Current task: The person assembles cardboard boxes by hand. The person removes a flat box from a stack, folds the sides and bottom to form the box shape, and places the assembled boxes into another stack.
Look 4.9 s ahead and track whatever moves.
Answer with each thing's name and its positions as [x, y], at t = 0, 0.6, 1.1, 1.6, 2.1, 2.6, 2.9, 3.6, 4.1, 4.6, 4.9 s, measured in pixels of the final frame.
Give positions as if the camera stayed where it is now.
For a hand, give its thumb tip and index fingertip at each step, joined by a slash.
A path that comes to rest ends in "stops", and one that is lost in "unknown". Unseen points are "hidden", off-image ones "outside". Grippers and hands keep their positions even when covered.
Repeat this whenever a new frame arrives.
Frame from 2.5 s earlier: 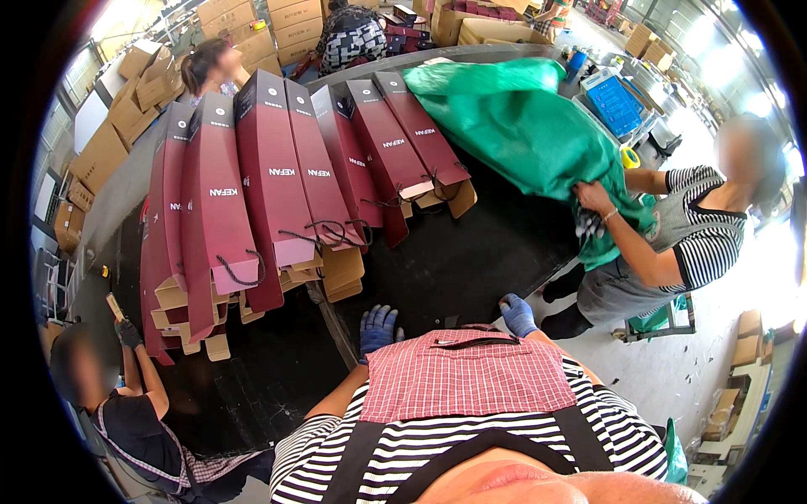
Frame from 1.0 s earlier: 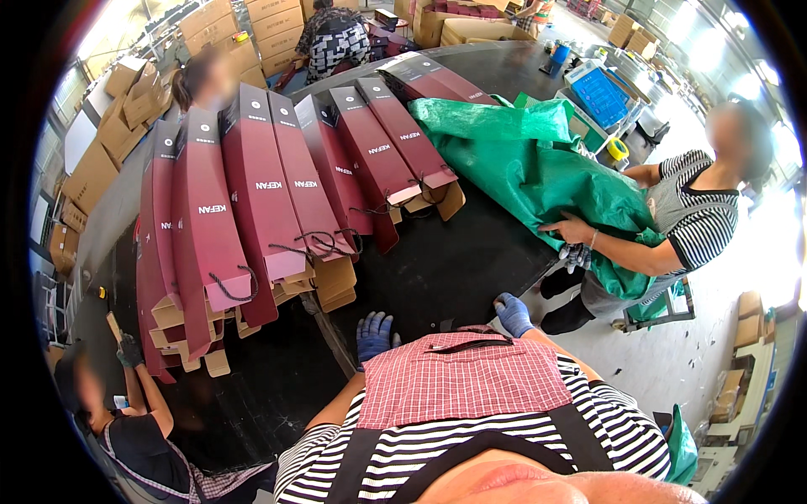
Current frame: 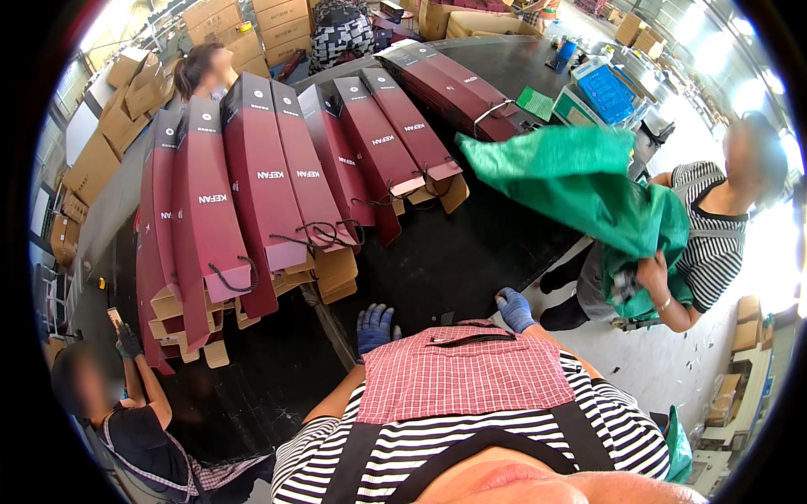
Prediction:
bundle of flat maroon boxes: [451, 88] [451, 88] [451, 88] [451, 88] [451, 88] [451, 88] [529, 79] [555, 74] [537, 75] [569, 80] [545, 135]
white binding strap: [489, 111] [489, 111] [489, 111] [489, 111] [489, 111] [489, 111] [488, 110] [497, 110] [489, 113] [524, 136] [556, 192]
right hand: [497, 296]/[498, 294] [496, 295]/[497, 293] [496, 296]/[495, 295] [495, 297]/[493, 297] [548, 266]/[545, 271] [585, 237]/[582, 241] [612, 210]/[608, 214] [509, 124]/[507, 131] [504, 128]/[506, 127] [534, 158]/[532, 157] [580, 190]/[573, 185]

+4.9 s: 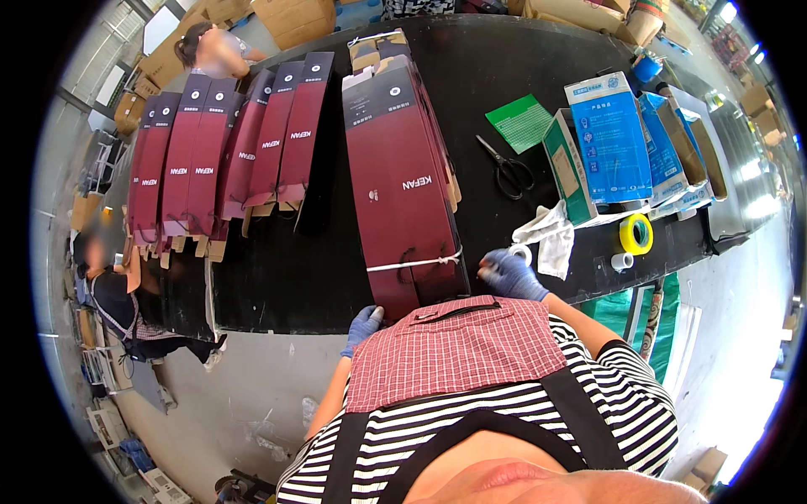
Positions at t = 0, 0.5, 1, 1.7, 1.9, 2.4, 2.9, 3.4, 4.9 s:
bundle of flat maroon boxes: [401, 189] [402, 179] [394, 118] [403, 140] [409, 157] [401, 179] [337, 272] [327, 302] [389, 276]
white binding strap: [415, 263] [421, 247] [403, 153] [414, 189] [423, 211] [402, 237] [303, 362] [299, 361] [257, 286]
left hand: [381, 303]/[380, 304] [397, 280]/[396, 274] [364, 185]/[356, 196] [384, 189]/[380, 189] [394, 212]/[390, 210] [372, 226]/[378, 226] [292, 319]/[295, 296] [333, 372]/[301, 362] [343, 297]/[326, 275]
right hand: [480, 275]/[482, 262] [508, 244]/[508, 229] [457, 145]/[460, 144] [442, 170]/[440, 184] [454, 187]/[447, 199] [439, 213]/[432, 225] [363, 336]/[371, 337] [341, 195]/[328, 173] [484, 170]/[488, 162]

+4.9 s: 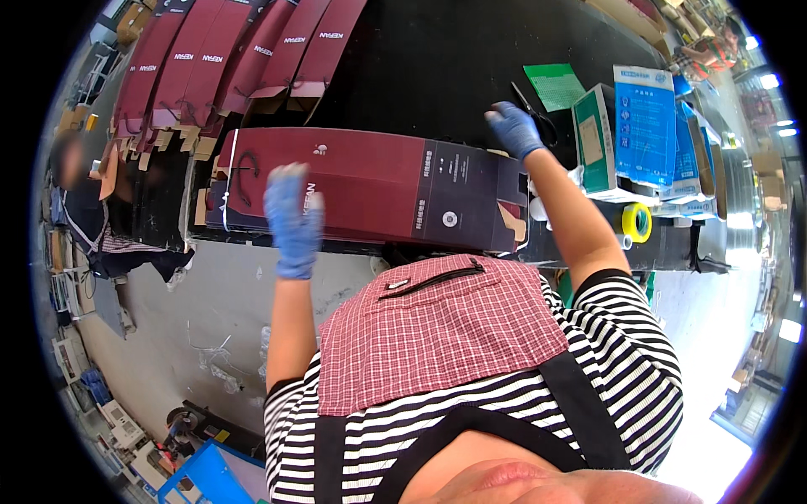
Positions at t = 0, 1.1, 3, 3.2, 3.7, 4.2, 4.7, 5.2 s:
bundle of flat maroon boxes: [368, 186] [352, 190] [341, 187] [367, 188] [396, 184] [394, 183] [392, 182] [369, 185]
black scissors: [537, 120] [526, 122] [508, 122] [559, 211] [552, 277] [527, 253] [554, 221] [568, 241]
left hand: [314, 199]/[303, 171] [291, 195]/[270, 175] [207, 262]/[189, 261] [341, 239]/[330, 186] [361, 240]/[367, 188] unknown
right hand: [489, 115]/[494, 109] [516, 156]/[512, 139] [488, 127]/[495, 143] [550, 202]/[552, 217] [540, 270]/[543, 272] [523, 249]/[516, 266] [562, 225]/[538, 238] [558, 246]/[570, 252]

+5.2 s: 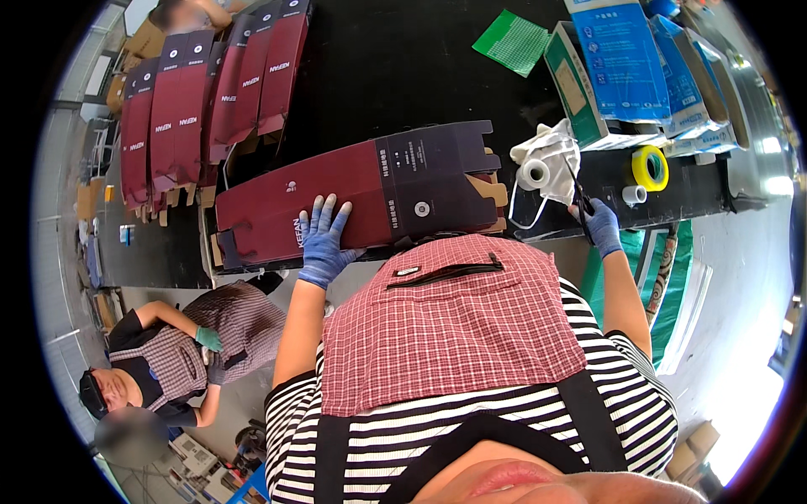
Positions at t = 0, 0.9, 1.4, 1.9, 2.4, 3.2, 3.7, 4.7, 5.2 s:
bundle of flat maroon boxes: [356, 195] [216, 313] stops
green dot sticker sheet: [512, 42] [478, 41] [432, 35] [313, 174] [278, 255] [285, 241] [290, 231] [284, 232] [297, 224]
left hand: [361, 252]/[347, 202] [343, 234]/[322, 206] [339, 210]/[315, 186] [312, 227]/[296, 199] [295, 264]/[284, 236] [292, 281]/[277, 252] [296, 272]/[290, 254] [342, 268]/[313, 242] [317, 262]/[317, 246]
right hand: [571, 207]/[586, 210] [500, 57]/[526, 56] [471, 52]/[471, 55] [389, 179]/[391, 160] [358, 192]/[358, 170] [339, 219]/[342, 222] [335, 204]/[337, 201] [320, 216]/[312, 219] [323, 217]/[338, 200]

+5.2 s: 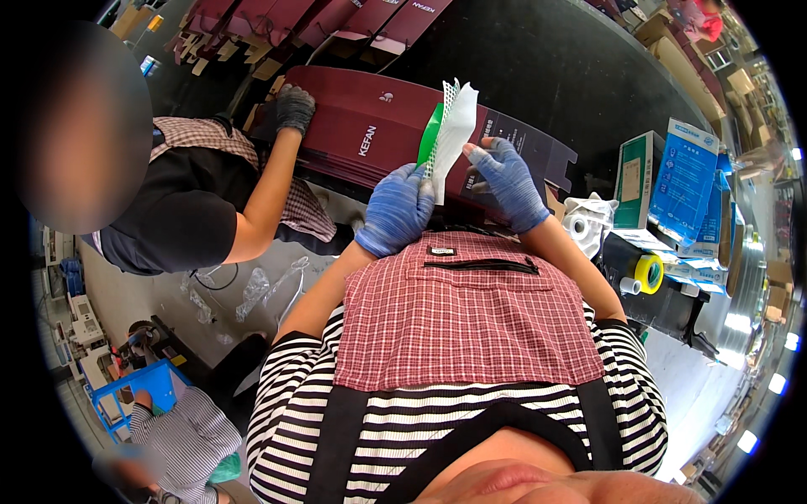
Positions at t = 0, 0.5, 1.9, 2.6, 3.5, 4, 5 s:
green dot sticker sheet: [446, 136] [436, 146] [427, 152] [418, 162] [419, 161] [417, 160] [424, 146]
left hand: [428, 182]/[426, 170] [372, 158]/[383, 155] [346, 161]/[369, 151] [347, 195]/[351, 202] [386, 189]/[402, 202] [398, 180]/[403, 178] [422, 189]/[429, 180]
right hand: [467, 148]/[473, 145] [484, 167]/[477, 166] [480, 174]/[474, 174] [474, 176]/[468, 180] [467, 182]/[458, 182] [487, 180]/[483, 183] [450, 184]/[451, 176]

